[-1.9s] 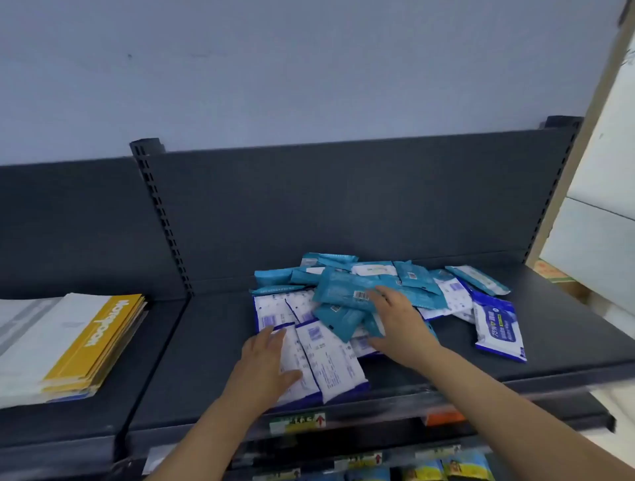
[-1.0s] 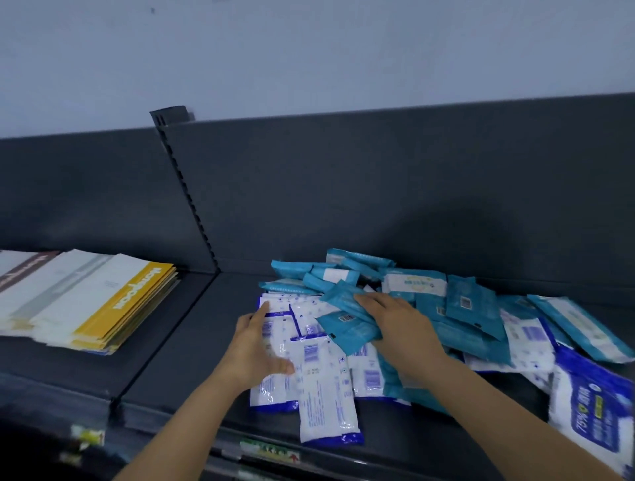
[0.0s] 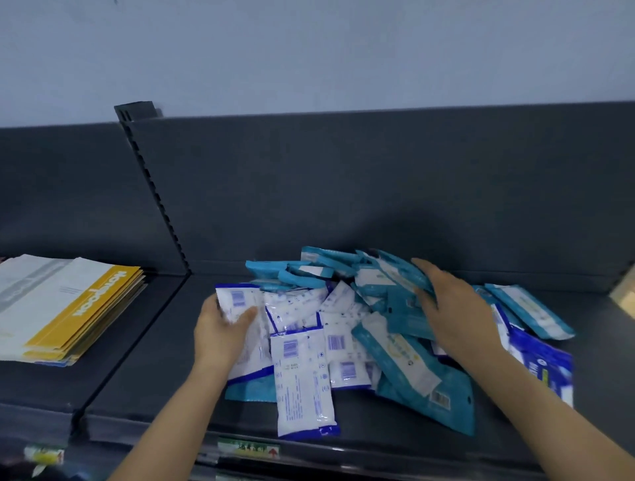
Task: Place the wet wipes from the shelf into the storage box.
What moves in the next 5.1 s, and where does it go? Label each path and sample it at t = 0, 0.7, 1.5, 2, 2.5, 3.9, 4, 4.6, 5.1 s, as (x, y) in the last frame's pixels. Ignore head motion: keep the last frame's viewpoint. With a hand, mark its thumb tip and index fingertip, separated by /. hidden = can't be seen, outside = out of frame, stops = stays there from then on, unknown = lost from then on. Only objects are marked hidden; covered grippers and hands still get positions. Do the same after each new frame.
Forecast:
bunch of white and blue wipe packs: (246, 332) (312, 364) (224, 354) outside hidden outside hidden hidden hidden
bunch of teal wipe packs: (402, 288) (403, 331) (361, 300) (48, 383) outside outside outside outside hidden
left hand: (254, 307)/(238, 301) (364, 404)/(319, 333) (223, 358)/(219, 335) outside unknown
right hand: (417, 288)/(414, 256) (391, 364)/(410, 309) (359, 321)/(365, 292) (10, 423)/outside outside outside outside outside (240, 438)/(256, 379)

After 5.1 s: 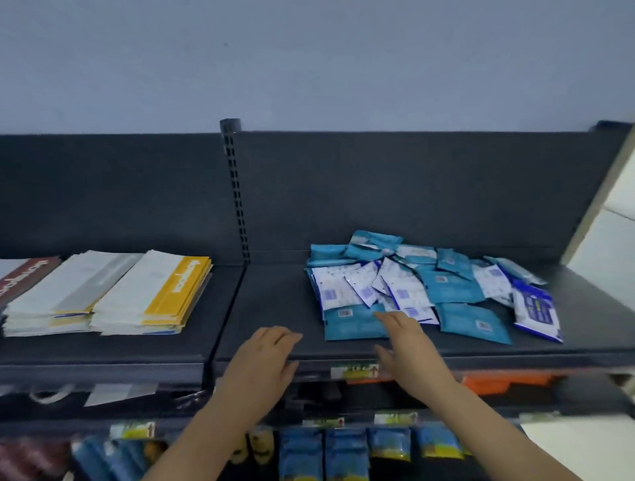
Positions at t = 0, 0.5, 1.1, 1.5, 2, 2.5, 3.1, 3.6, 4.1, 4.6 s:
bunch of white and blue wipe packs: (347, 285) (347, 285) (358, 285) (359, 284) (342, 291) (338, 296) (328, 292) (311, 286) (240, 284) outside
bunch of white and blue wipe packs: (403, 286) (403, 286) (389, 275) (411, 261) (400, 284) (393, 293) (377, 297) (367, 283) (324, 257) outside
left hand: (295, 373)/(300, 342) (354, 312)/(351, 278) (354, 314)/(357, 278) (348, 303)/(347, 278) (338, 289)/(334, 268) (346, 305)/(315, 269) (329, 308)/(311, 286) (314, 303)/(296, 283) (242, 307)/(222, 284) outside
right hand: (372, 341)/(372, 305) (397, 312)/(410, 276) (386, 281)/(390, 258) (414, 261)/(409, 252) (384, 314)/(380, 285) (393, 297)/(409, 264) (380, 304)/(394, 269) (374, 296)/(376, 280) (322, 271)/(329, 249) outside

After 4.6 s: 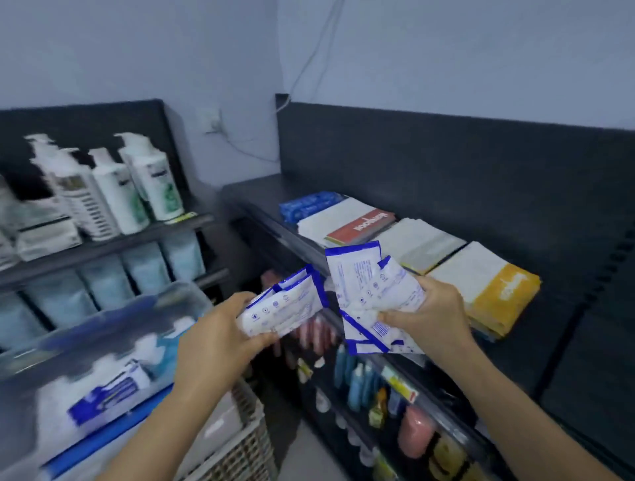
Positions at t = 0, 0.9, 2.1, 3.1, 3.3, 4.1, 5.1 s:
bunch of white and blue wipe packs: (283, 304) (72, 339) hidden hidden hidden hidden (58, 409)
bunch of white and blue wipe packs: (373, 298) (148, 319) hidden hidden hidden hidden (167, 355)
bunch of teal wipe packs: outside outside outside outside outside outside (293, 434)
bunch of teal wipe packs: outside outside outside outside outside outside (443, 397)
left hand: (278, 338)/(262, 305) (72, 357)/(41, 344) (367, 363)/(384, 341) outside outside outside (300, 430)/(282, 409)
right hand: (375, 319)/(387, 301) (151, 320)/(151, 305) (519, 395)/(515, 359) outside outside outside (447, 411)/(455, 386)

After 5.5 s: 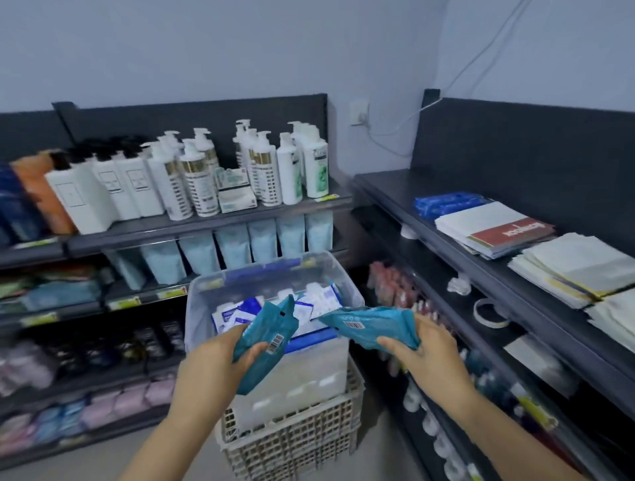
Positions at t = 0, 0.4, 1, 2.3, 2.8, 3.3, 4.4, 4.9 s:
bunch of teal wipe packs: (265, 342) (236, 314) (251, 286) hidden hidden hidden hidden hidden
bunch of teal wipe packs: (371, 325) (308, 293) (298, 278) hidden hidden hidden hidden hidden
left hand: (267, 338)/(253, 332) (235, 310)/(225, 306) (250, 304)/(243, 288) (520, 440)/(550, 426) outside unknown
right hand: (381, 340)/(382, 327) (314, 297)/(315, 285) (303, 279)/(301, 269) outside unknown

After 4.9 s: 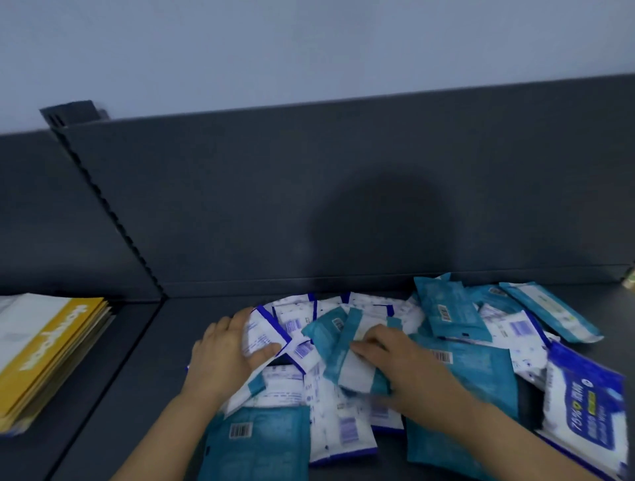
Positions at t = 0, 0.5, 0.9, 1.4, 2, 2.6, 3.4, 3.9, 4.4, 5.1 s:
bunch of white and teal wipe packs: (256, 352) (233, 372) (247, 376) (218, 368) outside hidden hidden hidden hidden hidden
bunch of teal wipe packs with white labels: (355, 347) (356, 358) (335, 371) (327, 372) (123, 438) outside outside outside outside hidden
left hand: (282, 343)/(252, 302) (247, 381)/(237, 341) (263, 397)/(238, 331) (237, 377)/(196, 357) outside unknown
right hand: (359, 395)/(347, 342) (357, 368)/(368, 297) (330, 386)/(338, 310) (327, 399)/(333, 339) outside/(82, 439) unknown

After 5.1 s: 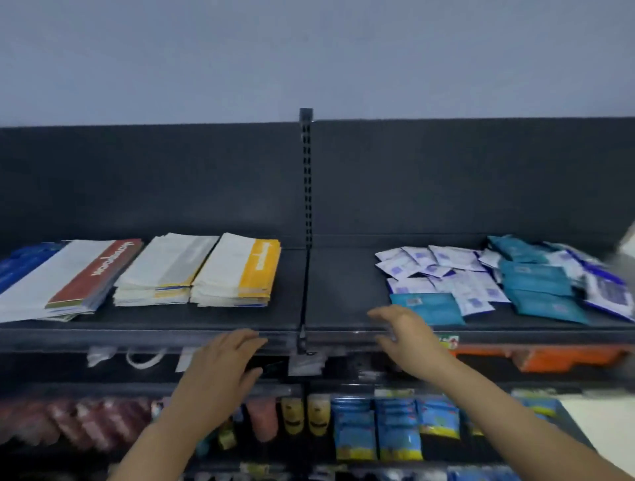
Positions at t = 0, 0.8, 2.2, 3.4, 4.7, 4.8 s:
bunch of white and blue wipe packs: (402, 262) (402, 262) (381, 263) (378, 258) (387, 279) (383, 274)
bunch of white and blue wipe packs: (451, 259) (451, 259) (436, 261) (443, 260) (443, 273) (445, 272)
left hand: (251, 399)/(258, 357) (405, 266)/(395, 243) (381, 266)/(369, 250) (377, 260)/(366, 246) (394, 288)/(375, 275) (390, 286)/(377, 277)
right hand: (375, 335)/(366, 310) (452, 265)/(455, 248) (453, 265)/(434, 243) (425, 259)/(431, 249) (428, 273)/(423, 257) (430, 274)/(425, 255)

